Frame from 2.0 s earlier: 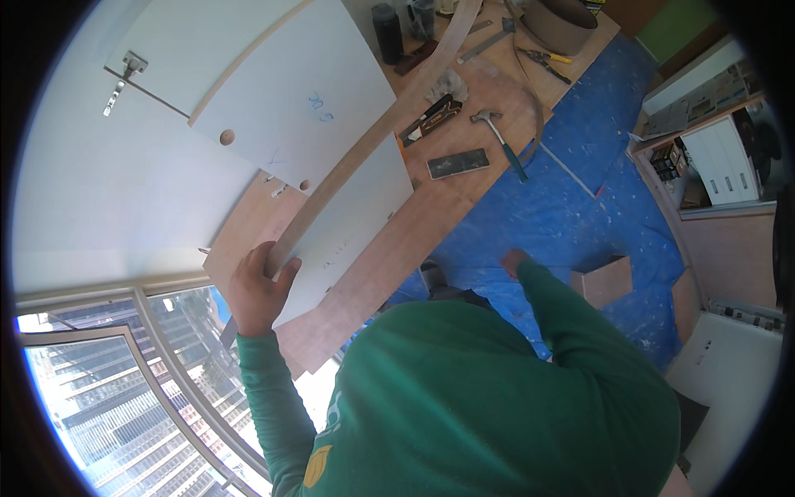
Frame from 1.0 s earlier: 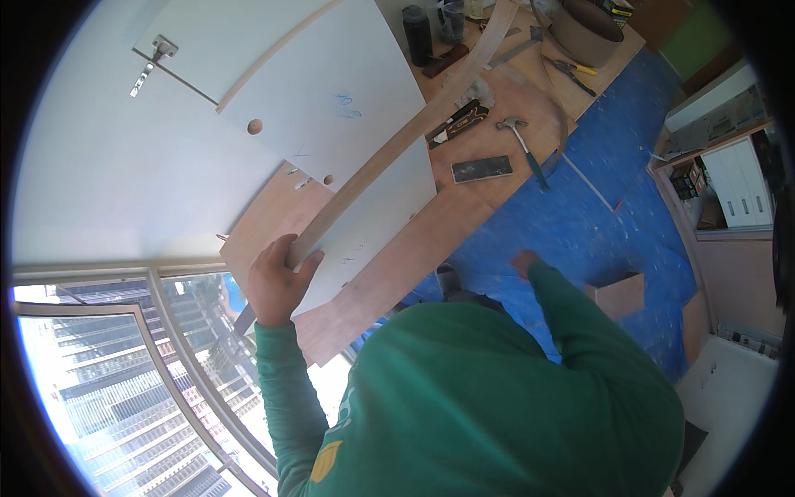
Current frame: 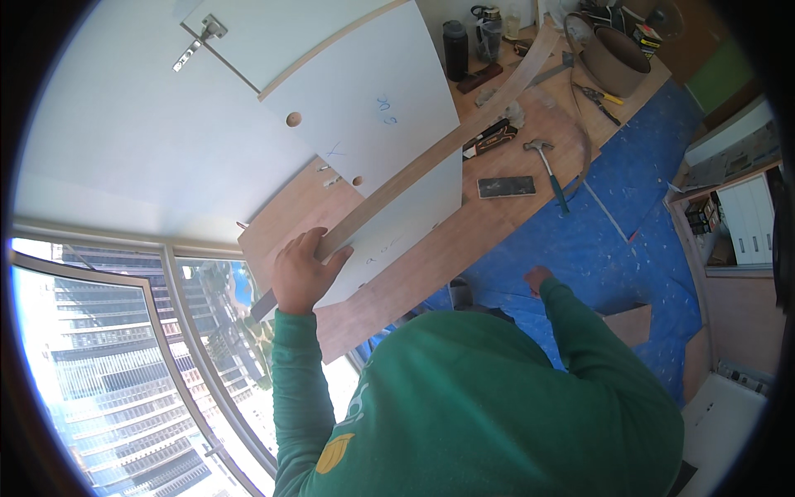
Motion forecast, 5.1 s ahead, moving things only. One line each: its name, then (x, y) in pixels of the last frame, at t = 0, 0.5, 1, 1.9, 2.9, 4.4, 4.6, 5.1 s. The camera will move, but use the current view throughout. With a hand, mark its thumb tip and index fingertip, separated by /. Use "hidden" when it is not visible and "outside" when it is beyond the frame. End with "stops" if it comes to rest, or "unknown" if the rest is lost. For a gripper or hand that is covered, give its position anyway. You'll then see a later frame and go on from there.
black and orange utility knife: (492, 140) (492, 140) (492, 140) (492, 140) hidden (499, 146) (517, 156) (506, 240)
left hand: (347, 251)/(323, 235) (347, 251)/(323, 235) (346, 249)/(321, 233) (344, 250)/(321, 232) (339, 262)/(321, 243) (340, 261)/(320, 242) (341, 260)/(322, 240) (341, 243)/(342, 208)
right hand: (523, 275)/(528, 282) (522, 276)/(526, 282) (520, 278)/(525, 280) (514, 278)/(522, 275) (492, 158)/(488, 146) (507, 162)/(512, 141) (498, 173)/(502, 171) (487, 263)/(486, 256)

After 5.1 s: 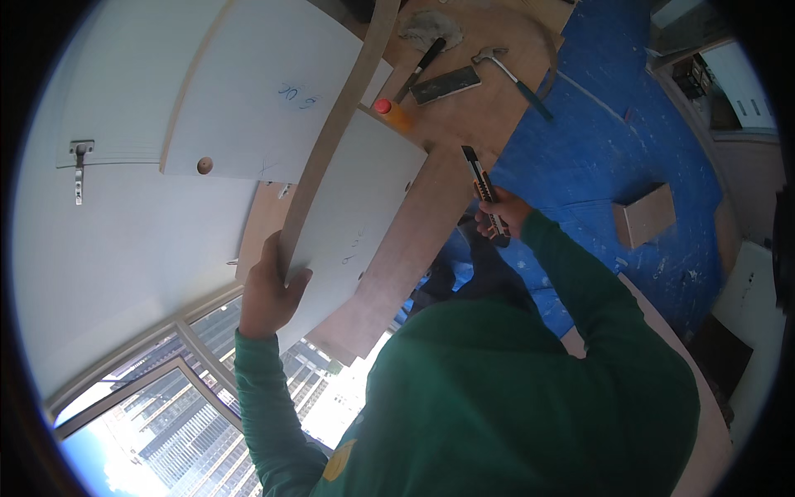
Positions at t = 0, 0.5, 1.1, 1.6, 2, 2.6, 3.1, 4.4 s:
white panel with wood-grain edge banding: (348, 211) (350, 241) (378, 249) (382, 246) (382, 244) (374, 228) stops
black and orange utility knife: (484, 193) (483, 264) (488, 236) (476, 213) (477, 213) (481, 208) (475, 209) (471, 202)
left hand: (305, 271)/(288, 234) (310, 289)/(298, 263) (324, 295)/(318, 248) (337, 276)/(327, 222) (339, 271)/(326, 219) (329, 269)/(302, 207) (322, 268)/(302, 208) (339, 286)/(309, 226)
right hand: (480, 206)/(477, 197) (488, 251)/(489, 244) (464, 226)/(464, 213) (458, 214)/(458, 200) (459, 213)/(460, 198) (458, 215)/(459, 199) (464, 223)/(464, 211) (459, 212)/(459, 201)

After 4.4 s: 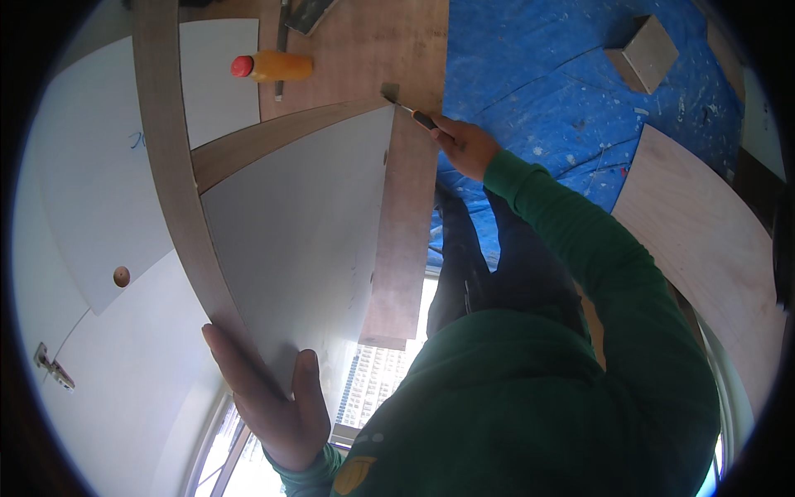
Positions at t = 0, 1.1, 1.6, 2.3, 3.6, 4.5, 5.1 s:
white panel with wood-grain edge banding: (298, 242) (296, 242) (308, 238) (305, 242) (310, 244) (313, 237) (315, 235)
black and orange utility knife: (426, 122) (440, 135) (428, 120) (425, 121) (425, 119) (442, 134) (421, 114)
left hand: (302, 352)/(206, 316) (304, 360)/(206, 326) (310, 365)/(214, 329) (305, 369)/(212, 333) (309, 371)/(216, 334) (309, 370)/(218, 323) (302, 362)/(208, 319)
right hand: (435, 133)/(429, 118) (450, 149)/(442, 129) (438, 135)/(429, 114) (435, 134)/(427, 118) (437, 132)/(429, 113) (453, 148)/(444, 131) (433, 128)/(426, 114)

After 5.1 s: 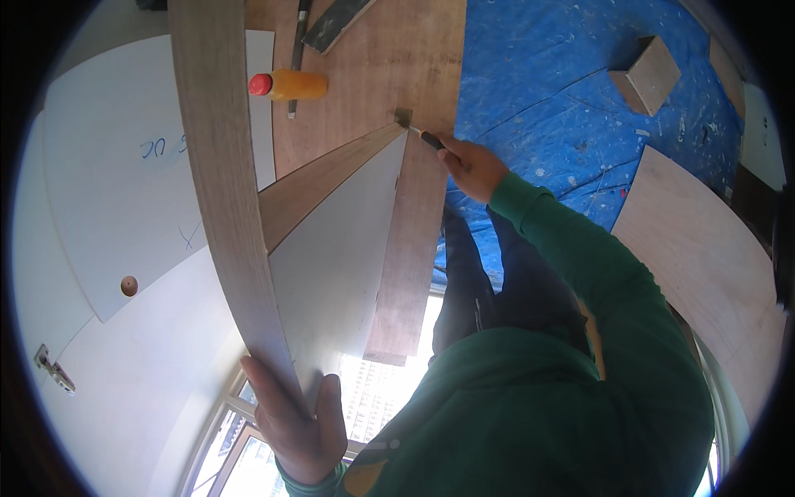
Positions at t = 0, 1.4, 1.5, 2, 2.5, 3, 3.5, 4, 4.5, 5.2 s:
black and orange utility knife: (432, 140) (436, 149) (435, 150) (446, 156) (440, 145) (431, 143) (457, 166) (432, 146) (441, 152) (426, 70)
left hand: (317, 382)/(227, 341) (317, 387)/(227, 348) (316, 386)/(228, 349) (323, 388)/(238, 346) (329, 390)/(243, 346) (323, 384)/(233, 341) (322, 381)/(242, 337) (326, 384)/(245, 339) (320, 380)/(243, 337) (298, 375)/(220, 319)
right hand: (443, 155)/(436, 140) (448, 164)/(441, 146) (446, 162)/(439, 145) (456, 168)/(449, 153) (452, 161)/(444, 144) (442, 158)/(435, 140) (465, 180)/(458, 161) (444, 157)/(437, 139) (452, 166)/(445, 147) (433, 88)/(431, 63)

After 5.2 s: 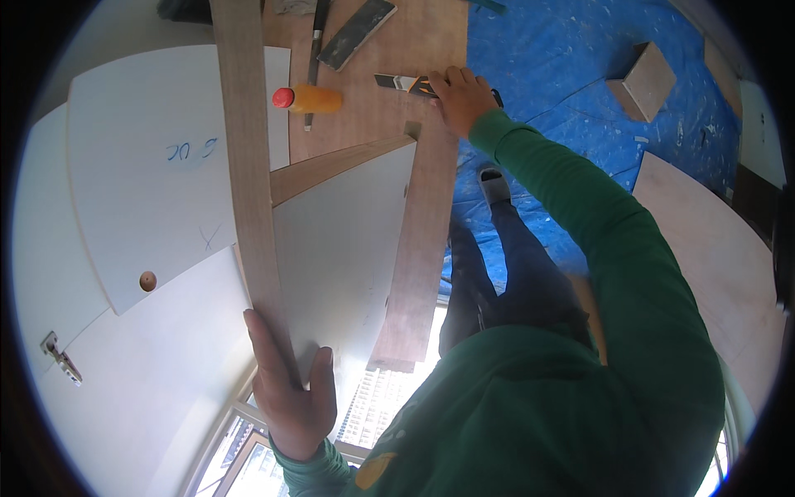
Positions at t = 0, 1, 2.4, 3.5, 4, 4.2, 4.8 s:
white panel with wood-grain edge banding: (338, 258) (338, 269) (367, 325) (417, 320) (417, 321) (412, 321) (397, 302)
black and orange utility knife: (431, 87) (451, 95) stops
left hand: (315, 364)/(245, 304) (311, 351)/(239, 296) (340, 341)/(284, 310) (407, 398)/(365, 383) (413, 398)/(369, 385) (405, 397)/(358, 381) (398, 396)/(352, 384)
right hand: (438, 103)/(435, 80) (483, 163)/(477, 156) (575, 171)/(578, 172) (570, 155)/(572, 158) (572, 167)/(577, 171) (579, 166)/(584, 171) (577, 166)/(579, 167)

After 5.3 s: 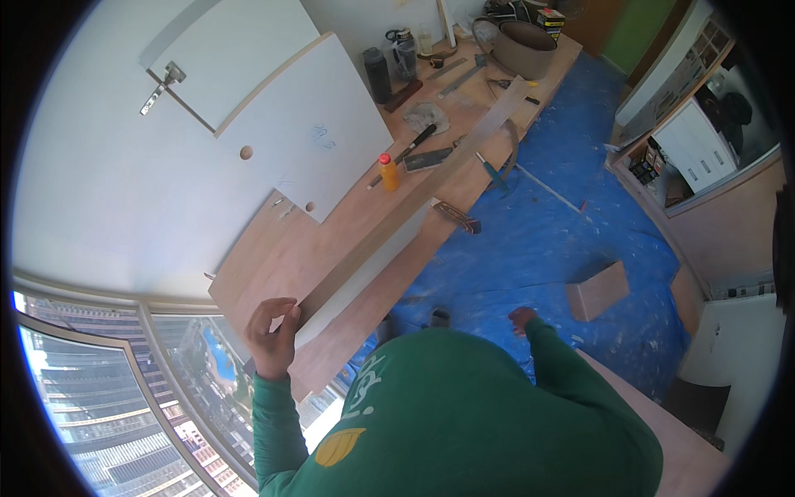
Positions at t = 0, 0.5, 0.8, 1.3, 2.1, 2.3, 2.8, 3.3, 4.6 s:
white panel with wood-grain edge banding: (366, 267) (354, 272) (352, 272) (357, 269) (334, 278) (341, 266) (365, 243) (377, 236) (383, 243)
claw hammer with teal handle: (486, 164) (486, 164) (486, 164) (486, 164) (486, 164) (486, 164) (486, 164) (486, 164) (516, 165)
left hand: (293, 309)/(288, 309) (279, 295)/(283, 295) (275, 292)/(282, 293) (293, 289)/(294, 293) (315, 289)/(305, 263) (340, 282)/(324, 247) (359, 249)/(354, 213) (354, 241)/(367, 207) (361, 264)/(378, 229)
right hand: (506, 315)/(509, 322) (511, 318)/(513, 321) (514, 319)/(513, 317) (509, 314)/(513, 318) (369, 274)/(338, 239) (372, 268)/(340, 240) (454, 231)/(460, 235) (488, 218)/(492, 217) (510, 175)/(506, 186)

